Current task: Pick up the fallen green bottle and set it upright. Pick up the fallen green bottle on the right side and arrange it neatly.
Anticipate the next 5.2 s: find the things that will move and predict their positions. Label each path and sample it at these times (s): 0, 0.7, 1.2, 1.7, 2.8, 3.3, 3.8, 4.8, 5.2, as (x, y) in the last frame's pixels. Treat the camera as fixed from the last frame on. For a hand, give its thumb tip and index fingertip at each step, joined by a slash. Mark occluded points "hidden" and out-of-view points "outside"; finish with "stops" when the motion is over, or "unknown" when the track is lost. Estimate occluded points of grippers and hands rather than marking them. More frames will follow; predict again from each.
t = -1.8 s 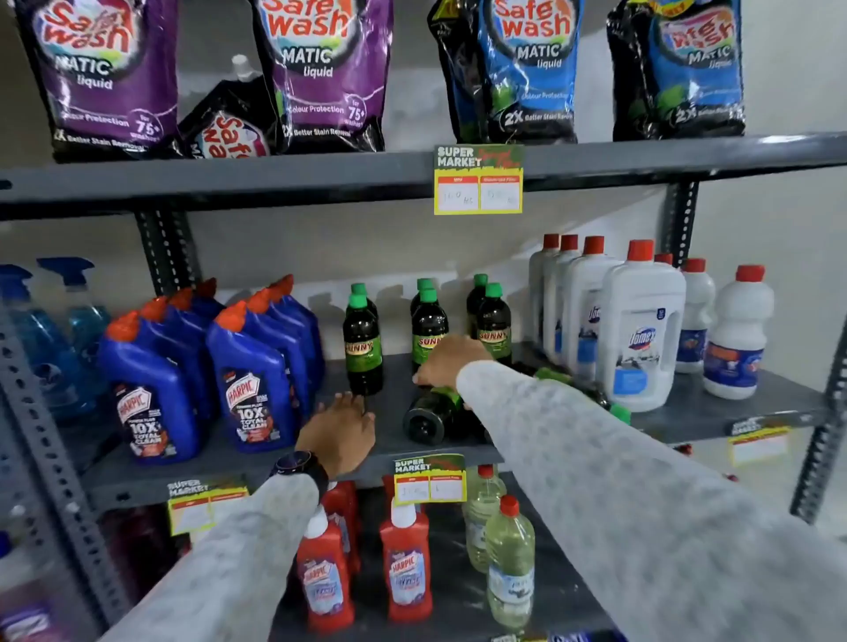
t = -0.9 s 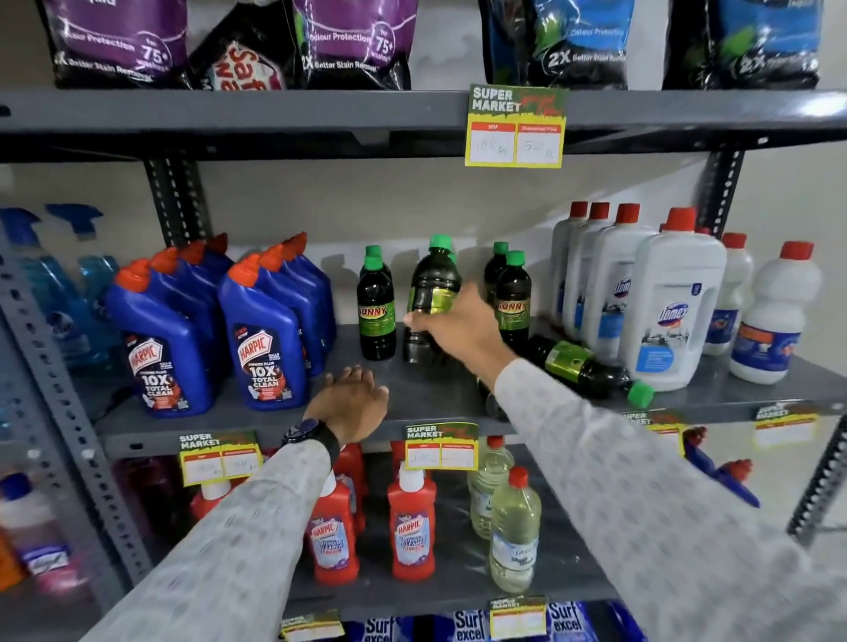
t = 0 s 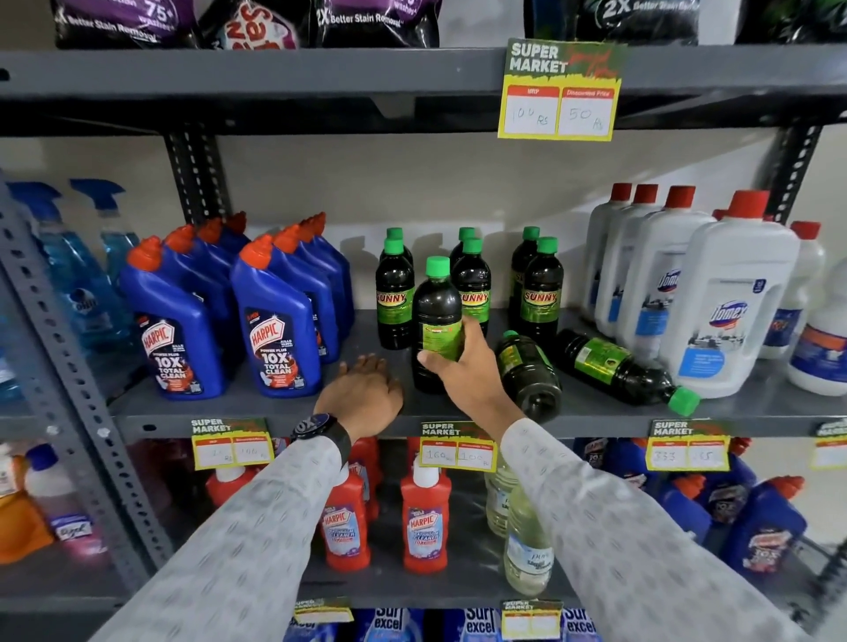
dark Sunny bottle with green cap: (528, 376) (528, 376) (528, 376) (528, 376) (527, 370) (505, 332) stops
right hand: (420, 358)/(447, 322) (409, 363)/(439, 316) (418, 363)/(442, 310) (416, 363)/(451, 316) (502, 344)/(525, 347) (484, 339)/(519, 321) (502, 364)/(502, 329) (490, 362)/(515, 322) (495, 359)/(516, 322)

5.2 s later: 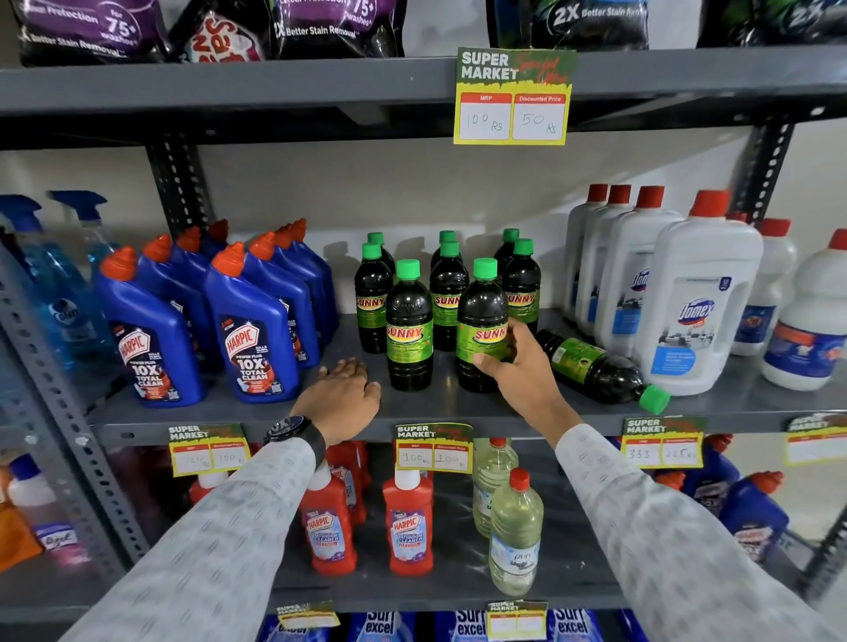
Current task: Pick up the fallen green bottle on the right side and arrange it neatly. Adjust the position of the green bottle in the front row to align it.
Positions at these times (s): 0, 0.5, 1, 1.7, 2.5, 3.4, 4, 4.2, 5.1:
dark Sunny bottle with green cap: (596, 369) (596, 369) (584, 363) (553, 320) (546, 326) (564, 327) (567, 327) stops
left hand: (374, 382)/(361, 361) (374, 383)/(361, 363) (372, 383)/(360, 369) (371, 383)/(357, 363) (374, 382)/(361, 361) (374, 382)/(360, 362) (374, 381)/(360, 361) (374, 381)/(361, 361) (414, 379)/(394, 336)
right hand: (473, 359)/(494, 322) (497, 354)/(519, 319) (613, 391)/(640, 376) (545, 268)/(563, 251) (539, 340)/(576, 290) (531, 364)/(568, 336) (535, 365)/(582, 333) (535, 365)/(585, 332) (474, 373)/(500, 341)

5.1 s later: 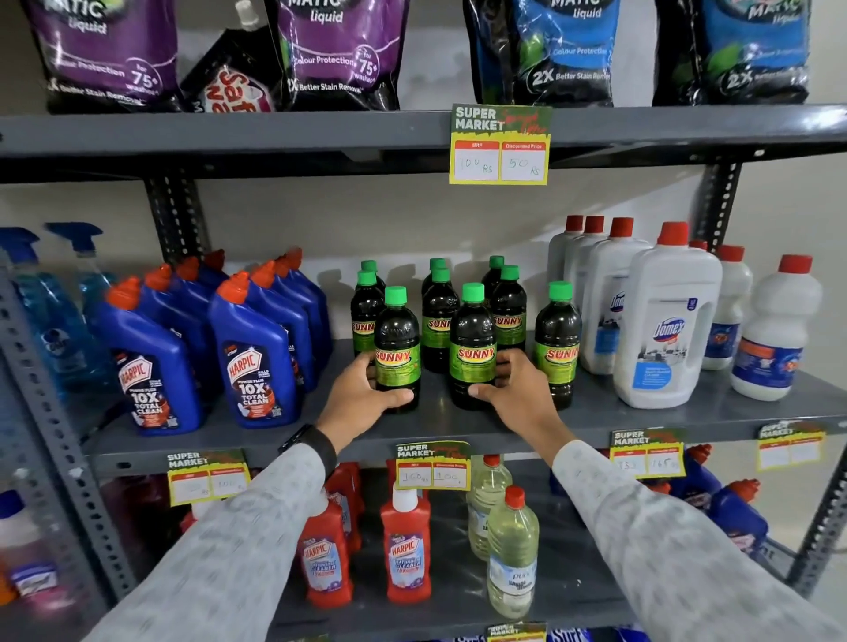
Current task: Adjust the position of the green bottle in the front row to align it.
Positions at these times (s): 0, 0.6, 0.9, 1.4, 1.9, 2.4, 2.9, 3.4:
dark Sunny bottle with green cap: (397, 351) (365, 354) stops
dark Sunny bottle with green cap: (472, 348) (451, 354) stops
dark Sunny bottle with green cap: (557, 347) (557, 347) (557, 347) (557, 347) (557, 347) (556, 347) (540, 350) (538, 350)
left hand: (413, 399)/(392, 358) (383, 403)/(362, 360) (381, 406)/(356, 359) (380, 405)/(362, 365) (376, 417)/(351, 399) (358, 420)/(342, 418) stops
right hand: (469, 393)/(492, 361) (458, 400)/(472, 367) (456, 404)/(470, 366) (459, 403)/(469, 365) (520, 388)/(530, 353) (541, 395)/(570, 358) (525, 396)/(559, 362) (522, 396)/(556, 362)

